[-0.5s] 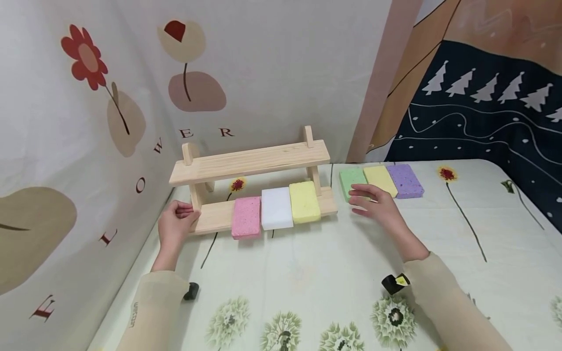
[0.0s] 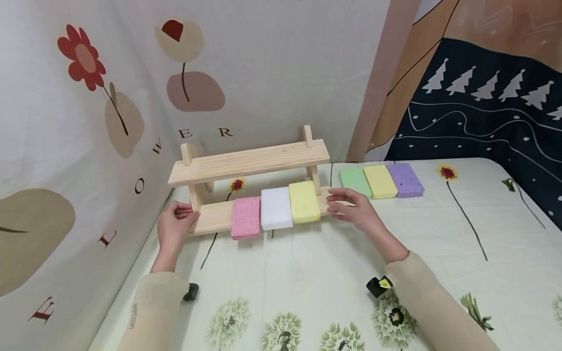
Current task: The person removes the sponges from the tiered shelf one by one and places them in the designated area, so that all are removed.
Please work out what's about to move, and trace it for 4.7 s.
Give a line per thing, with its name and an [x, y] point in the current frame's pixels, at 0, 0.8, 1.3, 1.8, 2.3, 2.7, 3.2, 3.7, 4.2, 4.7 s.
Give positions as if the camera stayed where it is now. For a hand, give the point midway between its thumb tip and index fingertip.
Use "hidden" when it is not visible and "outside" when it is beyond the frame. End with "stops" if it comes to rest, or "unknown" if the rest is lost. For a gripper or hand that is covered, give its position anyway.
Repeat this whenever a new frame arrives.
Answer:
yellow sponge: [304, 202] [304, 202] [307, 205] [315, 209] [328, 210] [340, 209] [355, 208] [364, 211] [366, 216] [366, 217]
right hand: [323, 198] [310, 203] [316, 206] [324, 212] [339, 212] [350, 212] [365, 212] [373, 213] [375, 217] [375, 219]

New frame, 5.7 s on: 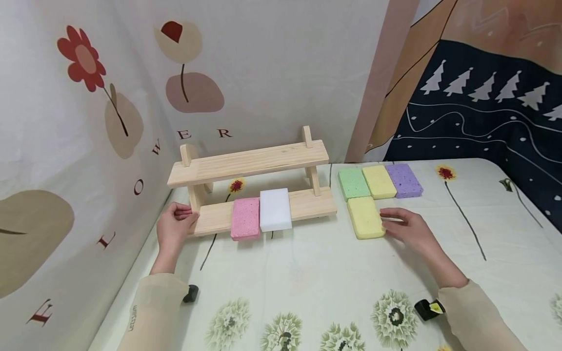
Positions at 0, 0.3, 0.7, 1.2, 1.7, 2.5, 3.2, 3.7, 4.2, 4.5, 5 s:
white sponge: [276, 210] [276, 210] [276, 210] [276, 210] [276, 210] [276, 210] [274, 209] [276, 208] [289, 209] [304, 208] [341, 203]
right hand: [374, 217] [373, 212] [369, 208] [345, 205] [320, 207] [291, 210] [279, 212] [282, 212] [297, 212] [313, 211] [351, 204]

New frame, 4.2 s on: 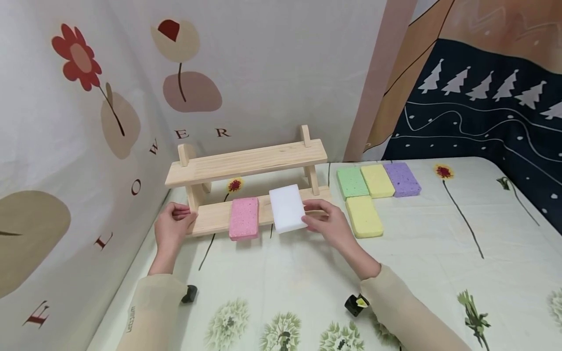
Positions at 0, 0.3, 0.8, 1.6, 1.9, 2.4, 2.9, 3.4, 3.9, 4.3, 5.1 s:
white sponge: [288, 209] [303, 208] [340, 202] [391, 203] [396, 203] [395, 211] stops
right hand: [295, 211] [312, 210] [349, 204] [401, 207] [406, 208] [405, 214] [405, 216] [409, 207] [386, 197] [343, 197] [269, 210]

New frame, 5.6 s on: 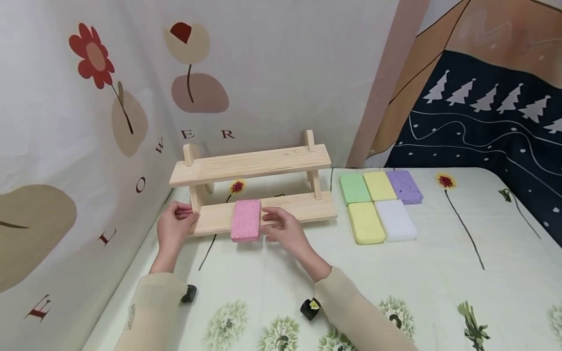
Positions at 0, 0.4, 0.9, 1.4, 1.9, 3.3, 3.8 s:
pink sponge: [246, 220] [246, 220] [246, 220] [251, 220] [260, 220] [353, 209] [419, 206]
right hand: [252, 219] [249, 220] [249, 222] [254, 222] [266, 223] [363, 210] [431, 207]

